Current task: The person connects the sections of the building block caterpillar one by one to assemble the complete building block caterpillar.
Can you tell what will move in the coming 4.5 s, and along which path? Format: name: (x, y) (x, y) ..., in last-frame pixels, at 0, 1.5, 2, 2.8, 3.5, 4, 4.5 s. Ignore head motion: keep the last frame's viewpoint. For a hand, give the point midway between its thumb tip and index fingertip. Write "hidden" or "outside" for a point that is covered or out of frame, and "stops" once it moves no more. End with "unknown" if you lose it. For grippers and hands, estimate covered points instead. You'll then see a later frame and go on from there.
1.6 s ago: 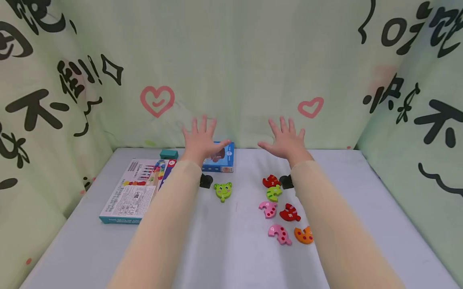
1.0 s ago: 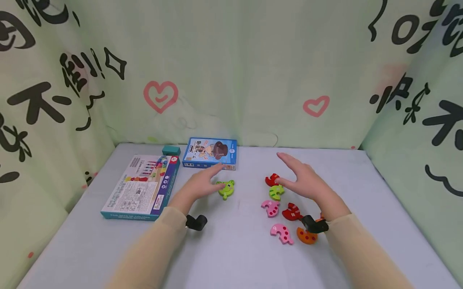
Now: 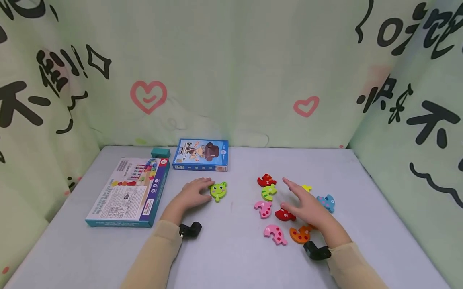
red caterpillar block number 2: (266, 181) (266, 181) (265, 179) (258, 179) (228, 194) (221, 199) (220, 200)
right hand: (285, 191) (272, 176) (269, 176) (260, 177) (232, 192) (226, 197) (225, 197)

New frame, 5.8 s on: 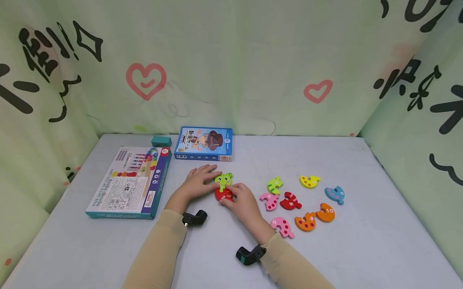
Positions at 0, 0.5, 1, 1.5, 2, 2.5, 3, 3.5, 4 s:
right hand: (228, 192) (229, 192) (229, 192) (229, 192) (228, 191) (230, 192) (236, 186) (276, 198) (281, 216)

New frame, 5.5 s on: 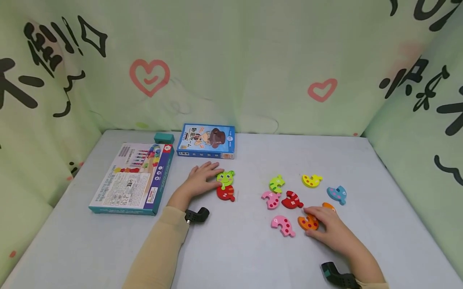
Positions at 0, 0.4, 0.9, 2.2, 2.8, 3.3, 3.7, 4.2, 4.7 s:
orange spotted caterpillar block: (308, 223) (309, 222) (302, 212) (235, 200) stops
right hand: (307, 218) (309, 218) (303, 208) (239, 196) (238, 195) (238, 196) (244, 192) (273, 194) (273, 198)

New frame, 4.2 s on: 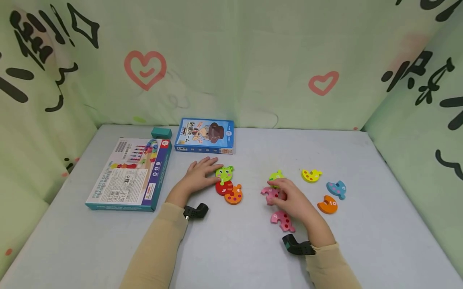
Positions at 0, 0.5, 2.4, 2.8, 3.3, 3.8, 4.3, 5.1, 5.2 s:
pink spotted caterpillar block: (271, 195) (270, 195) (242, 185) stops
green striped caterpillar block: (276, 176) (276, 176) (276, 176) (276, 176) (276, 176) (276, 176) (275, 180) (276, 185) (275, 185)
right hand: (273, 190) (273, 194) (246, 183) (246, 184) (256, 178) (281, 177) (280, 179) stops

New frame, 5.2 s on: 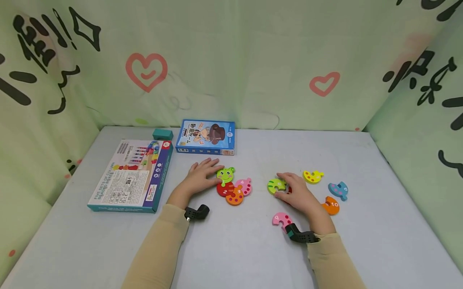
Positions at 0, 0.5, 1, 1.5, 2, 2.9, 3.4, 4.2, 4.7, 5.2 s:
green striped caterpillar block: (276, 186) (276, 188) (273, 191) (257, 179) (253, 178) stops
right hand: (281, 183) (282, 184) (275, 189) (259, 179) (253, 178) (271, 173) (300, 191) (316, 190) (335, 185) (343, 187)

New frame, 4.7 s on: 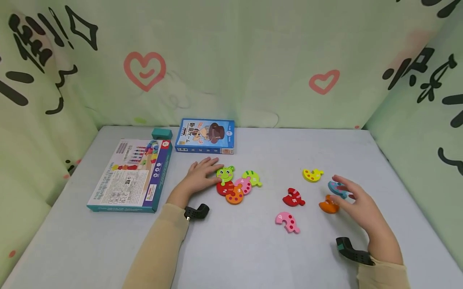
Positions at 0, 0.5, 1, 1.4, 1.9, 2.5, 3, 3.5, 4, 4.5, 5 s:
blue caterpillar block: (338, 189) (338, 189) (338, 189) (338, 190) (339, 192) (330, 180) (280, 179) (263, 185) stops
right hand: (335, 184) (343, 185) (340, 184) (343, 184) (341, 184) (331, 175) (282, 175) (266, 183) (264, 183) (265, 182) (291, 169)

